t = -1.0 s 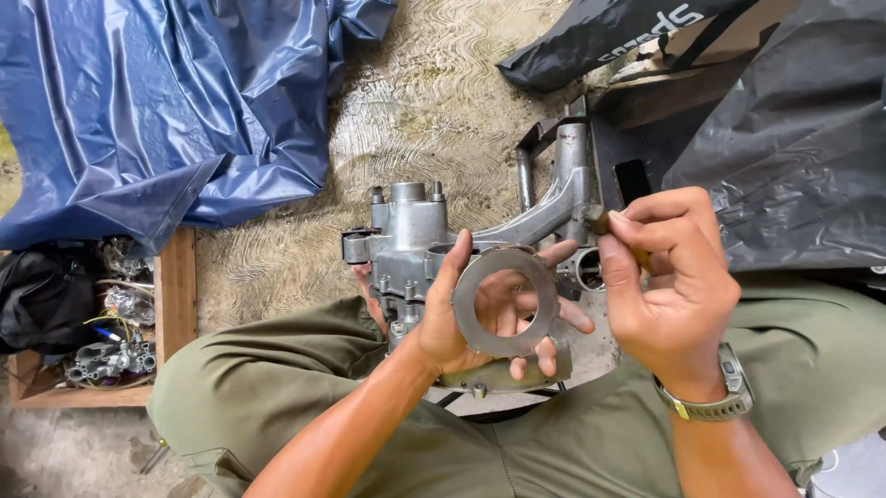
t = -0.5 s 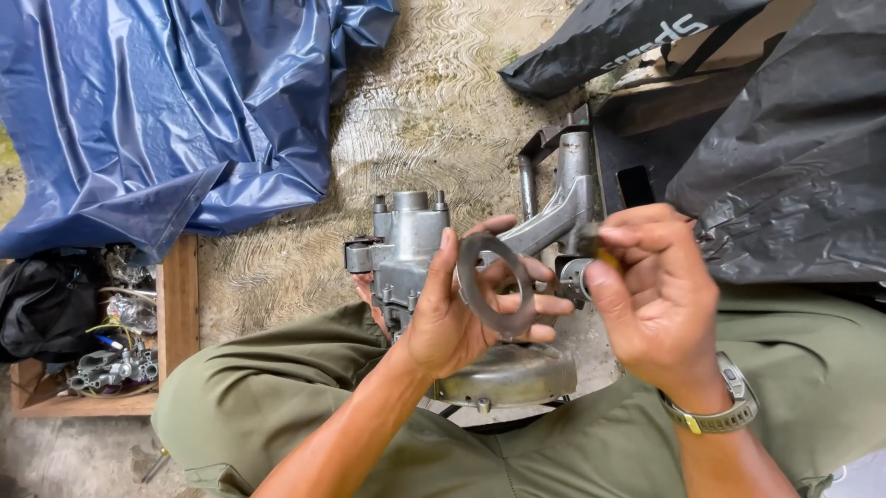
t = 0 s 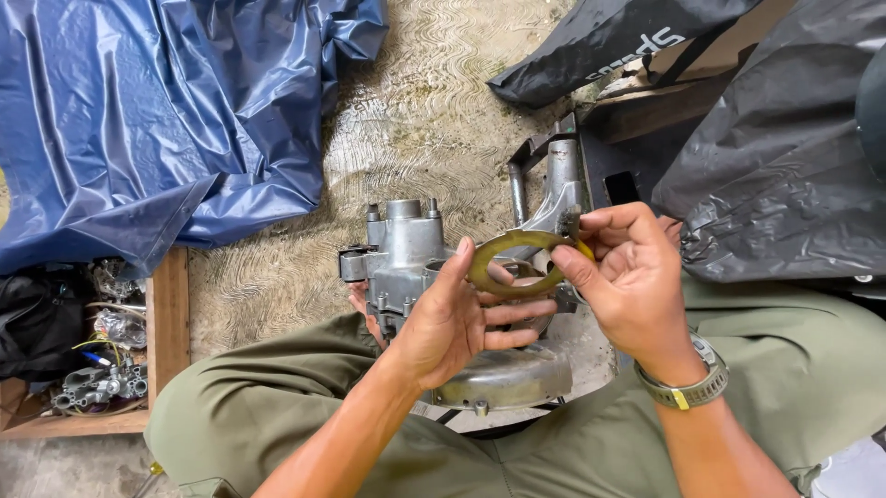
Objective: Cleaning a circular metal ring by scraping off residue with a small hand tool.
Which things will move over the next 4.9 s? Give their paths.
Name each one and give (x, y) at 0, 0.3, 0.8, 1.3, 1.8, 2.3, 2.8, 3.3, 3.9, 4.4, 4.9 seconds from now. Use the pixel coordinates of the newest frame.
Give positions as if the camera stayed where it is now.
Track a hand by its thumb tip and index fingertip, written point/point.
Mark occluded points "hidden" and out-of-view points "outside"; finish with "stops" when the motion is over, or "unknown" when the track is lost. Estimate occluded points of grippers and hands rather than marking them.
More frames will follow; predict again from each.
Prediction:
flat metal ring: (519, 264) (528, 283) (514, 277) (504, 297) (507, 313) stops
small yellow-handled brush tool: (586, 249) (595, 258) (606, 252) (584, 263) (570, 278) (563, 285) (560, 294) (560, 308) (566, 304) (561, 303) (570, 279)
left hand: (466, 244)/(505, 281) (477, 253)/(512, 310) (476, 258)/(502, 314) (465, 250)/(541, 261) (474, 253)/(549, 280) (489, 258)/(542, 281) (486, 257)/(533, 284) (484, 257)/(527, 290) (488, 260)/(521, 301) (474, 254)/(521, 296) (492, 259)/(547, 302)
right hand: (562, 254)/(588, 226) (568, 253)/(580, 229) (588, 240)/(591, 219) (561, 266)/(562, 251) (528, 295)/(514, 294) (525, 298)/(514, 295) (517, 307)/(524, 311) (515, 322)/(528, 331) (515, 308)/(534, 322) (520, 315)/(527, 318) (526, 291)/(518, 292)

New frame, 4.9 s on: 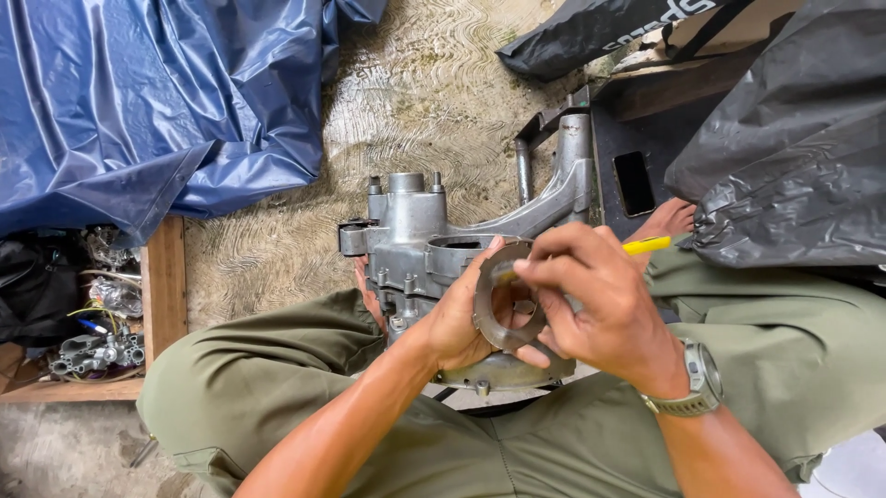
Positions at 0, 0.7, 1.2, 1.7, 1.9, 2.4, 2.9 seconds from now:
small yellow-handled brush tool: (581, 260) (569, 245) (563, 247) (572, 241) (577, 231) (569, 235) (569, 243)
left hand: (498, 237)/(553, 284) (501, 241)/(574, 281) (503, 242)/(550, 307) (505, 241)/(571, 291) (500, 241)/(560, 308) (502, 243)/(564, 306) (501, 240)/(565, 302)
right hand: (534, 271)/(525, 271) (550, 274)/(522, 284) (551, 295)/(513, 295) (547, 282)/(518, 284) (567, 271)/(526, 270) (542, 269)/(521, 281) (538, 283)/(516, 288)

